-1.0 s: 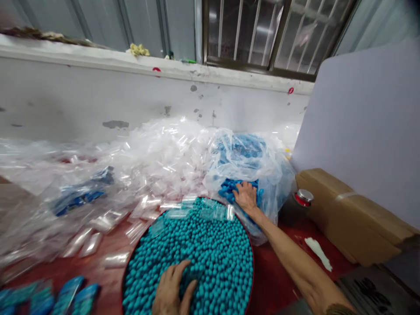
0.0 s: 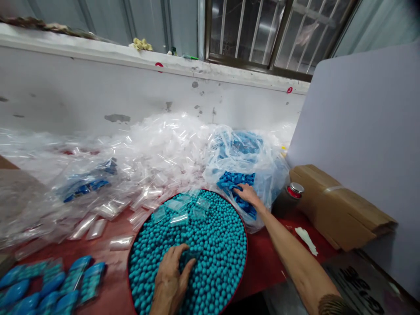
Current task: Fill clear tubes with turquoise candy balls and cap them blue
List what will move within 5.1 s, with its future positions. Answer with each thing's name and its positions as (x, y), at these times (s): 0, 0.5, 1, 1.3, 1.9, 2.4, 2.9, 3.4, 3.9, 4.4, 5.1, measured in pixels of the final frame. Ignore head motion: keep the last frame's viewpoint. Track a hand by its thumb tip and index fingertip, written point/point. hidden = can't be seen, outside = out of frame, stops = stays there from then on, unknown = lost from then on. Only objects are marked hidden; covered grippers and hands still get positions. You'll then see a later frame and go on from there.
clear plastic tube: (190, 256) (191, 259) (187, 260) (185, 258) (186, 256) (187, 259) (185, 274) (182, 271) (189, 284) (190, 290) outside
handful of blue caps: (241, 192) (215, 211) (215, 216) stops
blue cap: hidden hidden hidden (212, 222) (204, 247) (201, 253) (185, 266) (179, 259) (182, 263) (183, 268) (42, 303)
left hand: (192, 259)/(189, 249) (191, 261)/(190, 257) (190, 262)/(186, 261) (185, 261)/(181, 260) (181, 264)/(181, 257) (181, 263)/(183, 251) (186, 275)/(187, 252) (184, 264)/(183, 249) (185, 273)/(185, 247) (186, 274)/(187, 263) (83, 289)/(76, 270)
right hand: (237, 189)/(238, 187) (220, 198)/(217, 196) (212, 223)/(210, 217) (210, 228)/(209, 224) (202, 249)/(206, 255) (199, 249)/(206, 250) (187, 260)/(195, 262) (193, 252)/(194, 253) (184, 302)/(182, 249) (183, 304)/(180, 261) (198, 236)/(195, 227)

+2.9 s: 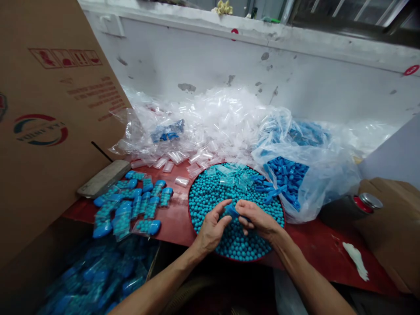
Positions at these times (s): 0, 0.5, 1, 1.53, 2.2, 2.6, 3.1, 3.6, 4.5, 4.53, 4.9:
clear plastic tube: (228, 216) (228, 213) (233, 223) (232, 227) (151, 197) (162, 208) stops
blue cap: (232, 210) (228, 204) (230, 207) (230, 211) (150, 189) (156, 200) stops
clear plastic tube: hidden hidden hidden hidden hidden (226, 205) (228, 207) (228, 205) (230, 210) (230, 210) (230, 214)
blue cap: hidden hidden hidden hidden hidden hidden hidden (255, 184) (232, 200) (232, 200) (231, 205)
left hand: (231, 217)/(232, 202) (231, 208)/(230, 199) (233, 214)/(234, 197) (235, 215)/(235, 209) (168, 192)/(163, 180) (225, 206)/(227, 201) (232, 211)/(231, 206) (231, 205)/(229, 202) (235, 205)/(234, 193) (236, 205)/(234, 193) (235, 207)/(234, 200)
right hand: (235, 207)/(238, 212) (243, 203)/(240, 205) (228, 232)/(231, 198) (225, 234)/(228, 206) (242, 195)/(239, 189) (244, 204)/(240, 204) (246, 207)/(243, 209) (253, 189)/(253, 188) (239, 202)/(231, 198) (239, 203)/(232, 198) (239, 213)/(231, 203)

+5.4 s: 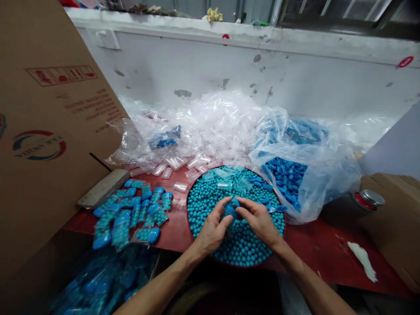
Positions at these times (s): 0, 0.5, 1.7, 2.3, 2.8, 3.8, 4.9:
clear plastic tube: (229, 220) (232, 224) (153, 195) stops
blue cap: (230, 211) (231, 207) (148, 188) stops
clear plastic tube: hidden hidden (232, 206) (229, 207) (229, 208) (228, 204) (230, 214)
blue cap: hidden hidden hidden (251, 195) (244, 195) (232, 197) (231, 206)
left hand: (233, 216)/(232, 199) (234, 212)/(233, 204) (236, 209)/(234, 202) (233, 209)/(234, 203) (231, 212)/(232, 206) (232, 204)/(231, 194) (233, 209)/(233, 199)
right hand: (239, 208)/(233, 196) (226, 229)/(229, 201) (270, 211)/(265, 202) (249, 200)/(249, 197) (244, 200)/(241, 193) (243, 201)/(234, 197) (240, 201)/(238, 192)

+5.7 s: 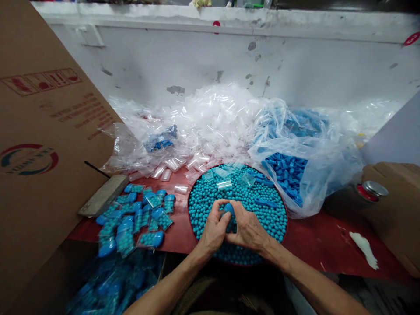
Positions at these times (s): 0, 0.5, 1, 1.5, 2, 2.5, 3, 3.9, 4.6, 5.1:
clear plastic tube: (230, 223) (156, 215) (175, 222) stops
blue cap: (228, 209) (153, 212) (164, 226) stops
clear plastic tube: hidden hidden (231, 202) (232, 203) (232, 200) (229, 201) (229, 203) (232, 214) (235, 219) (234, 220)
blue cap: hidden hidden hidden hidden (247, 191) (246, 191) (236, 196) (233, 204) stops
left hand: (233, 214)/(231, 204) (170, 202)/(166, 191) (232, 205)/(230, 196) (233, 207)/(231, 203) (233, 203)/(234, 199) (233, 202)/(233, 201) (232, 203)/(231, 202) (236, 209)/(236, 200) (237, 207)/(236, 198) (239, 207)/(240, 199)
right hand: (226, 231)/(226, 203) (245, 202)/(240, 197) (257, 202)/(253, 195) (249, 196)/(245, 194) (246, 196)/(241, 186) (247, 196)/(241, 188) (242, 199)/(236, 192) (243, 210)/(236, 198) (230, 224)/(232, 195) (226, 227)/(233, 195)

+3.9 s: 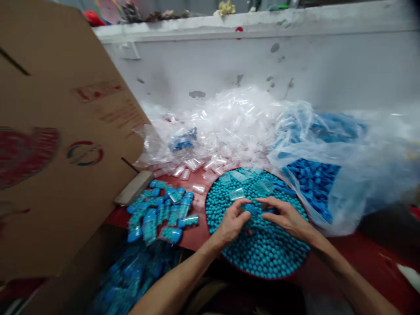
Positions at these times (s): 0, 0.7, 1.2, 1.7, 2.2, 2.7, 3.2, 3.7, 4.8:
clear plastic tube: (249, 219) (253, 225) (251, 225) (176, 198) (175, 194) stops
blue cap: (251, 209) (252, 209) (251, 209) (171, 191) stops
clear plastic tube: hidden hidden hidden (244, 204) (247, 200) (242, 202) (245, 204) (244, 206) (247, 219)
blue cap: hidden hidden hidden hidden hidden hidden (288, 187) (275, 207) (257, 218)
left hand: (254, 214)/(254, 205) (256, 213)/(254, 203) (257, 213)/(258, 204) (180, 200)/(178, 191) (244, 206)/(243, 194) (247, 206)/(246, 202) (249, 207)/(247, 205) (246, 209)/(243, 206) (252, 221)/(253, 215)
right hand: (261, 216)/(254, 203) (247, 230)/(251, 199) (243, 232)/(251, 200) (261, 214)/(254, 207) (251, 206)/(249, 195) (265, 191)/(263, 182) (287, 191)/(284, 191) (285, 213)/(279, 210) (262, 217)/(270, 226)

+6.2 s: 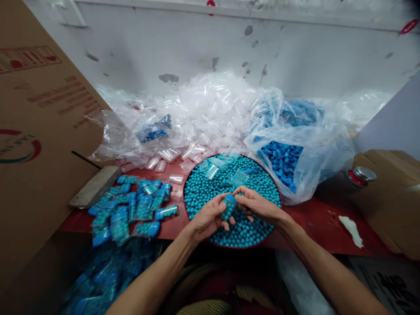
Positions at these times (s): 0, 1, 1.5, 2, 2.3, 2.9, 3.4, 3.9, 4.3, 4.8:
clear plastic tube: (227, 211) (227, 210) (225, 211) (225, 205) (228, 209) (226, 210) (159, 197) (146, 185) stops
blue cap: (230, 201) (228, 200) (226, 201) (226, 191) (227, 195) (225, 196) (158, 190) (140, 181) stops
left hand: (229, 204)/(234, 196) (230, 205)/(229, 191) (227, 203)/(228, 194) (227, 196)/(225, 182) (229, 198)/(228, 190) (230, 201)/(228, 192) (165, 194)/(161, 185) (225, 187)/(226, 179) (225, 187)/(226, 183) (227, 187)/(229, 182)
right hand: (234, 196)/(234, 198) (235, 198)/(237, 207) (235, 209)/(230, 203) (222, 221)/(227, 185) (221, 216)/(225, 191) (220, 221)/(226, 189) (240, 188)/(237, 178) (227, 171)/(225, 162) (255, 173)/(250, 173) (250, 188)/(246, 183)

